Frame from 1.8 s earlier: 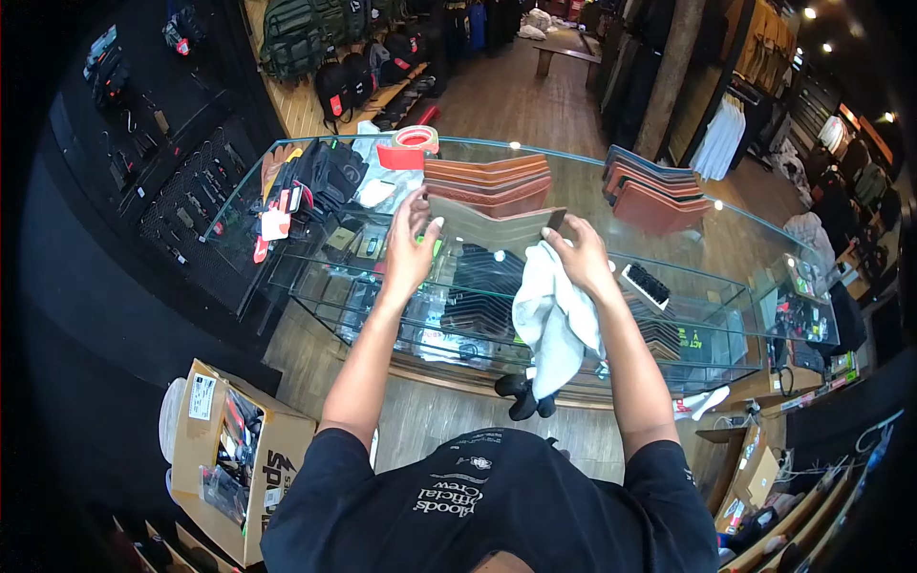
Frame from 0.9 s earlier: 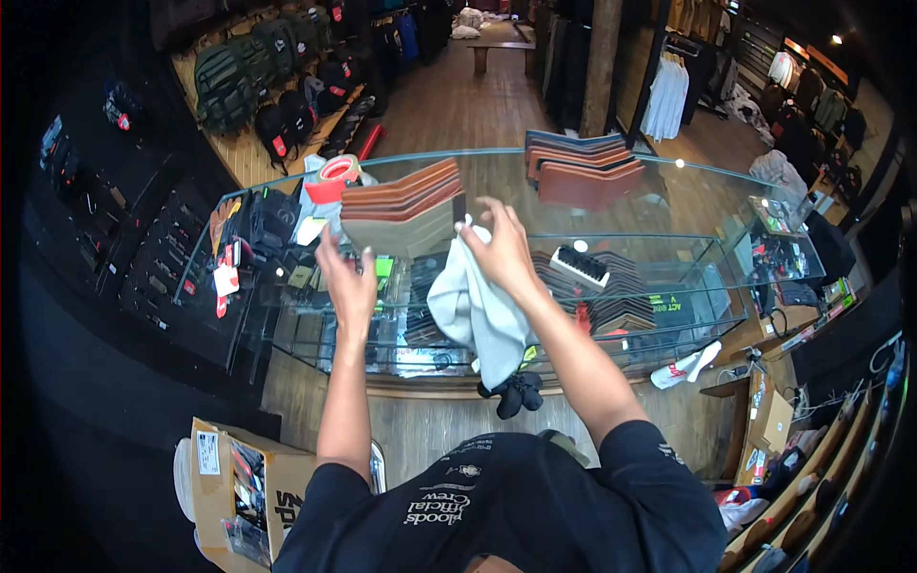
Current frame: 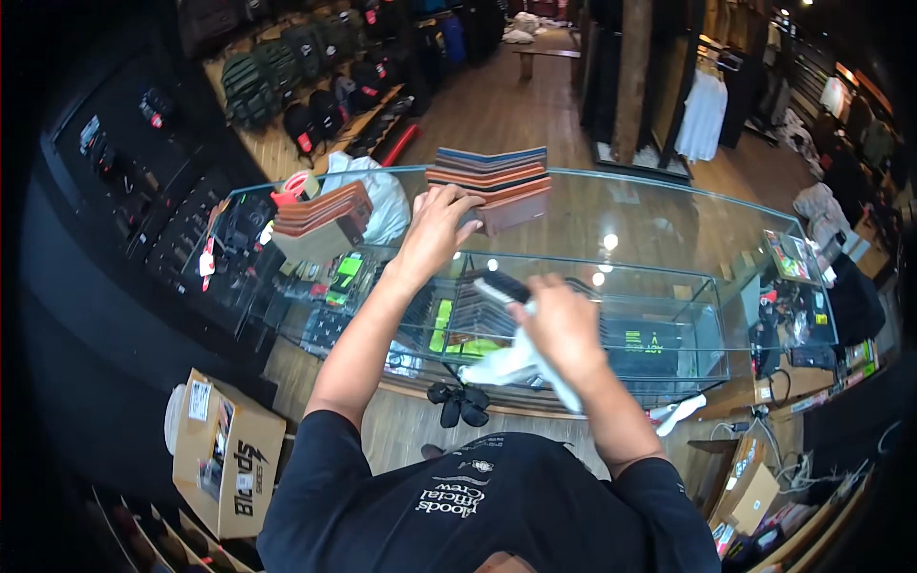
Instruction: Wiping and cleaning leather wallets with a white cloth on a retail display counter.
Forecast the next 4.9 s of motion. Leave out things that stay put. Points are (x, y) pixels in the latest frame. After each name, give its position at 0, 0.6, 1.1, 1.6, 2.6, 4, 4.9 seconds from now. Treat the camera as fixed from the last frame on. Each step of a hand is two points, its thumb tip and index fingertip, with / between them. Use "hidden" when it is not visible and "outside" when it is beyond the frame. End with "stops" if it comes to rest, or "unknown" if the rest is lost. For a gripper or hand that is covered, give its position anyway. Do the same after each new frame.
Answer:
white cloth: (521, 365) (587, 366) (484, 418) (418, 509) (358, 442) (325, 418) (316, 397)
reddish-brown textured wallet: (502, 213) (500, 214) (437, 426) (359, 488) (291, 423) (267, 379) (290, 379)
black and white brush: (503, 289) (591, 274) (582, 270) stops
left hand: (474, 227)/(480, 202) (484, 247)/(476, 231) (422, 421)/(419, 410) (332, 492)/(339, 476) (265, 436)/(312, 405) (259, 389)/(278, 366) (276, 411)/(310, 375)
right hand: (517, 312)/(532, 290) (602, 306)/(617, 295) (450, 362)/(434, 328) (359, 456)/(385, 456) (337, 500)/(308, 465) (305, 413)/(311, 362) (299, 435)/(304, 369)

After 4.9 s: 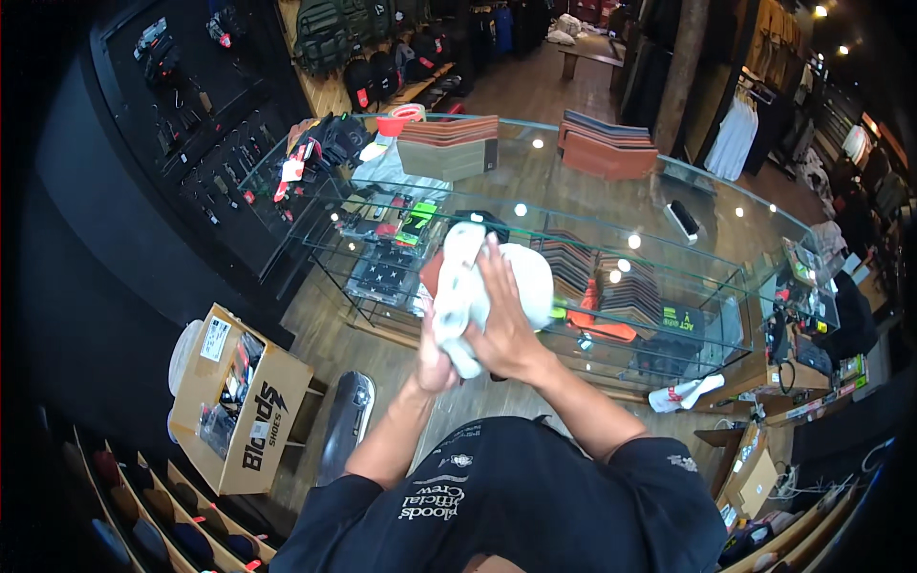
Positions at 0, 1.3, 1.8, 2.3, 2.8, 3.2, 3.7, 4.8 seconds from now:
white cloth: (484, 284) (444, 306) (492, 359) (554, 251) (539, 237) (564, 198) (550, 205) (635, 232)
reddish-brown textured wallet: (434, 272) (412, 262) (433, 272) (477, 272) (491, 263) (472, 169) (457, 163) (457, 163)
tan ribbed wallet: (608, 159) (608, 159) (608, 159) (608, 159) (608, 159) (608, 159) (608, 159) (625, 183)
left hand: (421, 301)/(459, 270) (390, 266)/(436, 228) (374, 240)/(411, 227) (429, 275)/(431, 254) (494, 253)/(487, 237) (456, 170)/(451, 158) (468, 185)/(422, 141) (605, 197)/(613, 174)
right hand: (454, 325)/(470, 257) (454, 325)/(452, 269) (497, 341)/(486, 332) (554, 254)/(542, 250) (552, 227)/(546, 219) (573, 188)/(566, 188) (554, 202)/(557, 202) (650, 225)/(641, 224)

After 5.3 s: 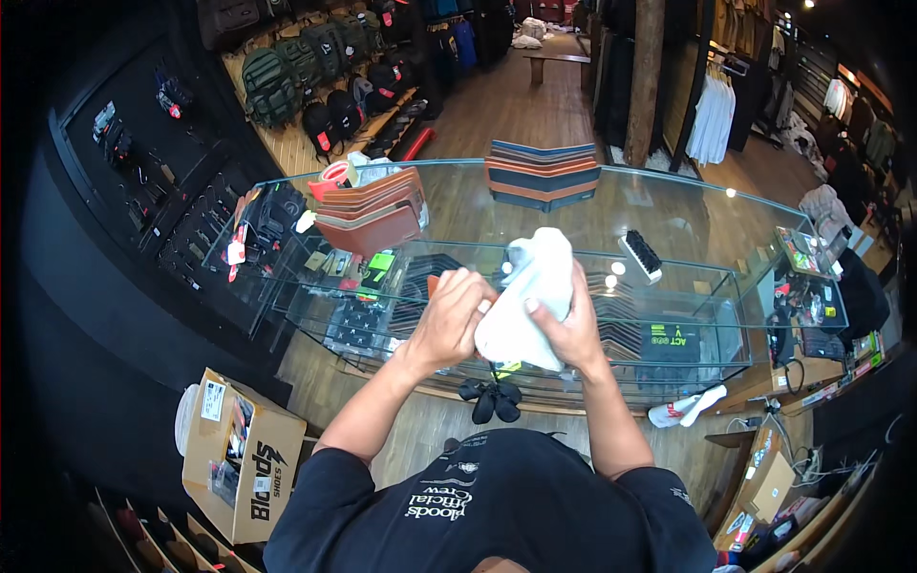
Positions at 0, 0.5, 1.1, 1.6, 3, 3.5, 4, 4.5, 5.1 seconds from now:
white cloth: (524, 301) (477, 333) (445, 323) (422, 343) (422, 376) (393, 352) (410, 340) (383, 341) (359, 344)
tan ribbed wallet: (461, 294) (431, 318) (409, 344) (380, 331) (358, 313) (313, 323) (335, 329) (343, 330) (347, 305)
left hand: (487, 301)/(486, 298) (425, 289)/(436, 291) (423, 299)/(426, 295) (407, 314)/(398, 309) (405, 337)/(407, 317) (338, 319)/(339, 296) (313, 327)/(361, 300) (328, 319)/(376, 295) (317, 311)/(364, 286)
right hand: (533, 306)/(549, 263) (478, 305)/(479, 287) (443, 317)/(456, 283) (412, 321)/(442, 301) (395, 296)/(409, 303) (400, 361)/(408, 321) (422, 315)/(428, 288) (385, 339)/(367, 311) (378, 341)/(342, 322)

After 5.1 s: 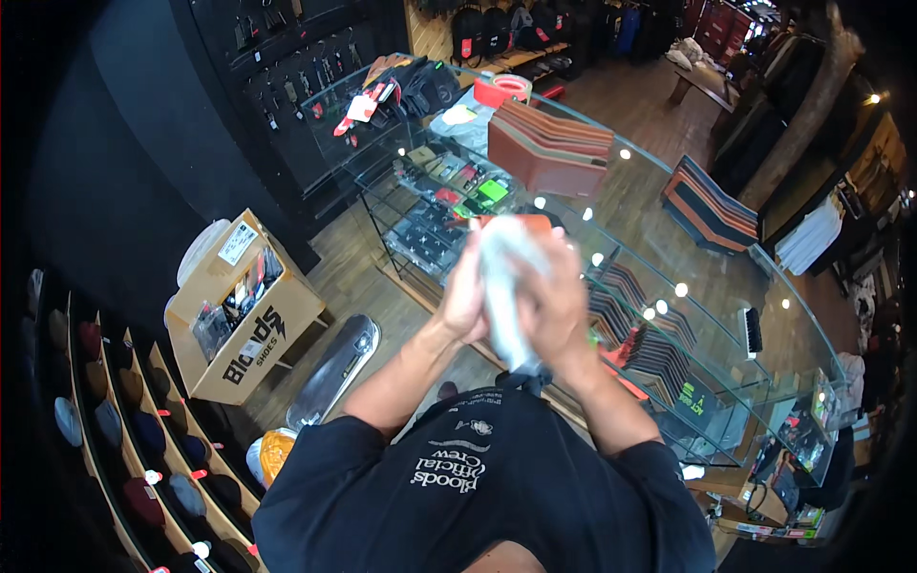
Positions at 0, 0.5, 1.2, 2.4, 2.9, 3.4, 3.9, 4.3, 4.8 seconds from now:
white cloth: (507, 284) (509, 297) (509, 269) (515, 278) (545, 258) (498, 300) (493, 314) (508, 295) (528, 306)
tan ribbed wallet: (519, 236) (474, 208) (475, 242) (441, 188) (428, 194) (439, 208) (427, 197) (438, 203) (454, 197)
left hand: (472, 222)/(534, 223) (418, 204)/(501, 186) (421, 242)/(496, 183) (386, 196)/(447, 162) (438, 213)/(464, 201) (456, 235)/(470, 225) (441, 228)/(459, 211) (447, 229)/(467, 218) (459, 234)/(474, 216)
right hand: (524, 289)/(507, 253) (517, 277)/(532, 249) (518, 271)/(523, 234) (534, 232)/(539, 222) (548, 261)/(565, 224) (506, 270)/(508, 238) (498, 290)/(491, 259) (515, 272)/(510, 239) (525, 255)/(530, 218)

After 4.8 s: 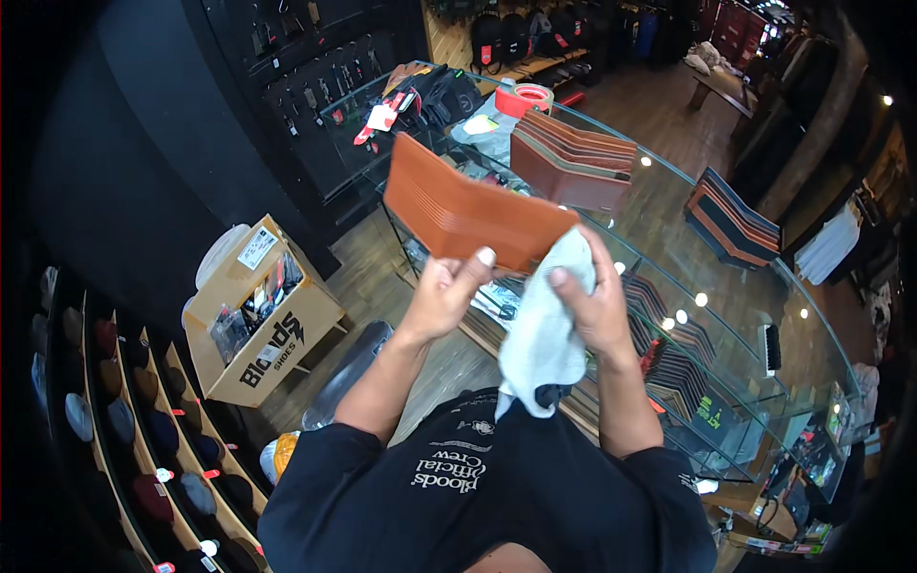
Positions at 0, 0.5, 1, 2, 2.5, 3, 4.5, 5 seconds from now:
white cloth: (549, 324) (510, 333) (484, 332) (533, 276) (536, 273) (679, 289) (689, 315) (689, 315)
tan ribbed wallet: (476, 212) (473, 231) (502, 243) (500, 272) (517, 288) (562, 278) (566, 195) (565, 189)
left hand: (481, 251)/(496, 232) (422, 222)/(490, 213) (448, 246)/(503, 249) (469, 248)/(510, 241) (505, 258)/(541, 254) (558, 271)/(585, 248) (532, 191)/(513, 137) (533, 185)/(508, 141)
right hand: (547, 272)/(553, 234) (504, 353)/(481, 310) (490, 324)/(485, 293) (545, 273)/(547, 241) (554, 272)/(559, 241) (700, 263)/(715, 243) (601, 224)/(639, 212) (598, 211)/(632, 198)

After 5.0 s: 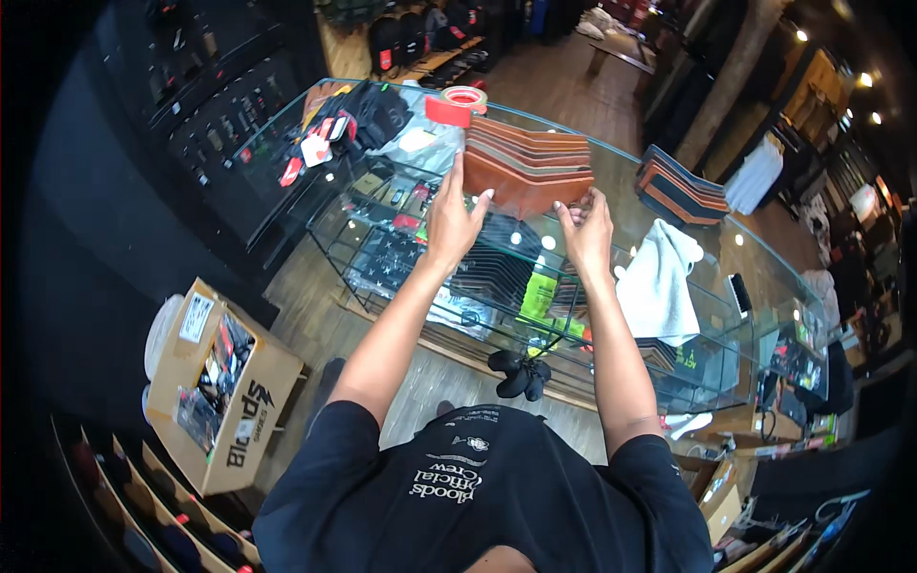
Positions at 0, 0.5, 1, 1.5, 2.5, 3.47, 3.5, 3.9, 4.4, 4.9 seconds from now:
white cloth: (658, 284) (658, 284) (676, 299) (696, 314) (691, 270) (664, 351) (663, 351) (640, 370) (564, 383) (562, 394)
black wallet with orange stripe: (679, 202) (679, 202) (679, 202) (692, 223) (633, 280) (648, 350) (649, 350) (619, 364) (544, 317) (476, 345)
left hand: (491, 194)/(458, 152) (528, 251)/(526, 215) (674, 230)/(683, 206) (674, 234)/(685, 213) (635, 244)/(619, 248) (665, 313)/(643, 320) (662, 314)/(641, 320) (642, 332)/(618, 331) (495, 340)/(490, 334) (482, 345)/(504, 327)
right hand: (558, 208)/(588, 188) (621, 243)/(639, 219) (696, 293)/(703, 278) (715, 314)/(725, 304) (712, 257)/(725, 240) (674, 319)/(670, 299) (671, 325)/(670, 299) (644, 351)/(634, 332) (589, 356)/(588, 332) (564, 398)/(583, 357)

